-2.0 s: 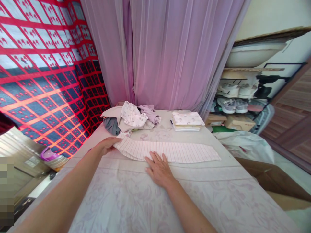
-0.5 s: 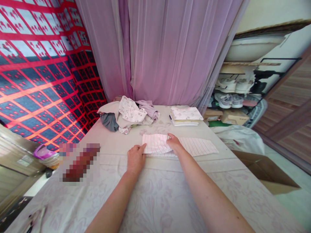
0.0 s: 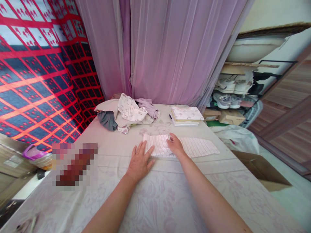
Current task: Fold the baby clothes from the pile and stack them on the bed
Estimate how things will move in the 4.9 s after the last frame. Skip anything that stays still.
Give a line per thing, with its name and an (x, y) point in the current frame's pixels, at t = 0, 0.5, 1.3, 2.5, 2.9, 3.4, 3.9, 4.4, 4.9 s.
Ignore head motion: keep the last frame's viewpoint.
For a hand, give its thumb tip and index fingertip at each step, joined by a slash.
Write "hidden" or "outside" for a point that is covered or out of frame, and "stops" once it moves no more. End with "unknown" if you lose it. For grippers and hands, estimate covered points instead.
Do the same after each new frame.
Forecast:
pink striped baby pants: (184, 146) (178, 144) (179, 145) (178, 145) (176, 146) (177, 146) (178, 145) (173, 146) (173, 146)
left hand: (152, 160)/(153, 147) (154, 163)/(155, 151) (154, 163)/(157, 153) (144, 156)/(147, 152) (141, 155)/(145, 152) (144, 159)/(151, 155) (145, 161)/(150, 157) (150, 163)/(157, 154) (151, 162)/(156, 154)
right hand: (167, 140)/(168, 132) (153, 139)/(147, 134) (156, 145)/(156, 138) (151, 138)/(148, 138) (147, 137)/(145, 135) (145, 143)/(141, 140) (152, 141)/(151, 135) (203, 144)/(202, 144) (208, 146)/(207, 149)

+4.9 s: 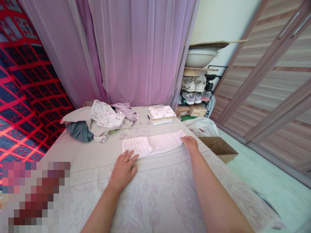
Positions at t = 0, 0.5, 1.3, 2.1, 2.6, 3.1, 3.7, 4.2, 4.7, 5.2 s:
pink striped baby pants: (154, 144) (149, 145) (146, 145) (148, 146) (148, 146) (148, 146) (147, 144) (147, 143) (149, 146) (149, 145)
left hand: (134, 166)/(138, 156) (134, 166)/(138, 156) (133, 165)/(137, 156) (124, 161)/(124, 156) (124, 159)/(126, 157) (122, 150)/(125, 149) (126, 142)/(126, 143) (131, 145)/(133, 139) (145, 150)/(144, 144) (151, 156)/(148, 144)
right hand: (182, 138)/(181, 141) (168, 140)/(166, 134) (161, 150)/(158, 148) (173, 148)/(170, 143) (172, 148)/(168, 145) (153, 153)/(152, 151) (148, 151)/(148, 148) (147, 150)/(146, 147) (162, 150)/(160, 144) (157, 147)/(155, 145)

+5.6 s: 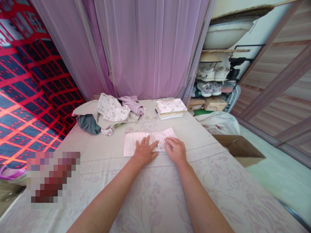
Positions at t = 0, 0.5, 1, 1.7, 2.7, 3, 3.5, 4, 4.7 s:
pink striped baby pants: (154, 138) (153, 140) (155, 142) (138, 142) (152, 143) (149, 143) (146, 141) (146, 140) (153, 142)
left hand: (157, 153)/(157, 141) (163, 147)/(164, 139) (160, 133)/(160, 136) (134, 140)/(136, 137) (126, 155)/(131, 147) (126, 155)/(128, 151) (124, 157)/(128, 150) (140, 144)/(137, 137) (154, 147)/(149, 139)
right hand: (167, 143)/(165, 141) (174, 142)/(178, 144) (168, 136)/(168, 134) (150, 146)/(146, 142) (174, 142)/(177, 135) (148, 141)/(153, 139) (146, 142)/(148, 132) (144, 142)/(146, 134) (176, 140)/(176, 139)

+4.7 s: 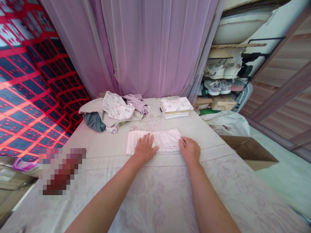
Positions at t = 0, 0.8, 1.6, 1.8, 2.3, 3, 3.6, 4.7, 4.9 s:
pink striped baby pants: (156, 140) (163, 140) (158, 139) (158, 139) (159, 139) (157, 141) (141, 139) (147, 142) (152, 140)
left hand: (157, 146)/(153, 137) (161, 135)/(160, 133) (160, 144)/(156, 137) (159, 138)/(155, 141) (158, 141)/(155, 138) (158, 131)/(159, 131) (137, 136)/(138, 135) (149, 134)/(149, 130) (151, 150)/(151, 143)
right hand: (180, 140)/(180, 138) (182, 140)/(180, 138) (177, 140)/(181, 135) (180, 140)/(181, 135) (179, 141)/(182, 136) (172, 134)/(172, 137) (155, 142)/(151, 138) (158, 141)/(158, 135) (163, 140)/(167, 132)

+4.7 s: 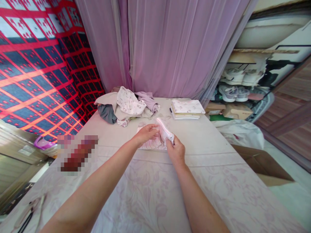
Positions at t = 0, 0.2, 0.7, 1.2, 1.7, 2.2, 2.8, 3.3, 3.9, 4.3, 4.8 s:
pink striped baby pants: (156, 138) (161, 137) (162, 139) (162, 139) (163, 139) (171, 141) (165, 136) (151, 139) (145, 137) (147, 138) (144, 138)
left hand: (159, 131)/(160, 128) (159, 146)/(160, 140) (156, 145)/(157, 144) (150, 143)/(156, 137) (161, 142)/(160, 138) (169, 136)/(169, 133) (175, 148)/(175, 142) (162, 121)/(161, 127) (136, 135)/(135, 127) (139, 137)/(141, 131) (140, 139)/(137, 134)
right hand: (168, 139)/(167, 133) (173, 139)/(176, 132) (182, 140)/(186, 136) (185, 140)/(187, 137) (188, 148)/(186, 139) (193, 148)/(189, 147) (188, 145)/(190, 150) (159, 136)/(157, 134) (153, 142)/(150, 136) (154, 138)/(152, 135) (142, 138)/(143, 132)

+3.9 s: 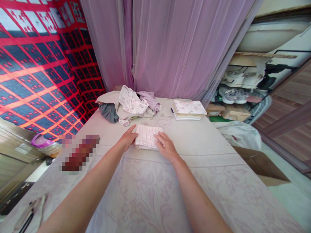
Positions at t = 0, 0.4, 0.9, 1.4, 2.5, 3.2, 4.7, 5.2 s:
pink striped baby pants: (147, 137) (149, 138) (146, 138) (152, 137) (159, 148) (159, 151) (161, 151) (165, 147)
left hand: (139, 135)/(137, 126) (141, 137)/(142, 131) (142, 139)/(139, 134) (147, 131)/(147, 136) (158, 166)/(162, 160) (148, 148)/(152, 144) (154, 142)/(152, 132) (163, 165)/(164, 153)
right hand: (155, 142)/(153, 136) (156, 138)/(154, 134) (145, 138)/(145, 132) (163, 136)/(159, 133) (173, 147)/(172, 148) (172, 146)/(170, 139) (168, 152)/(166, 145) (169, 153)/(168, 155)

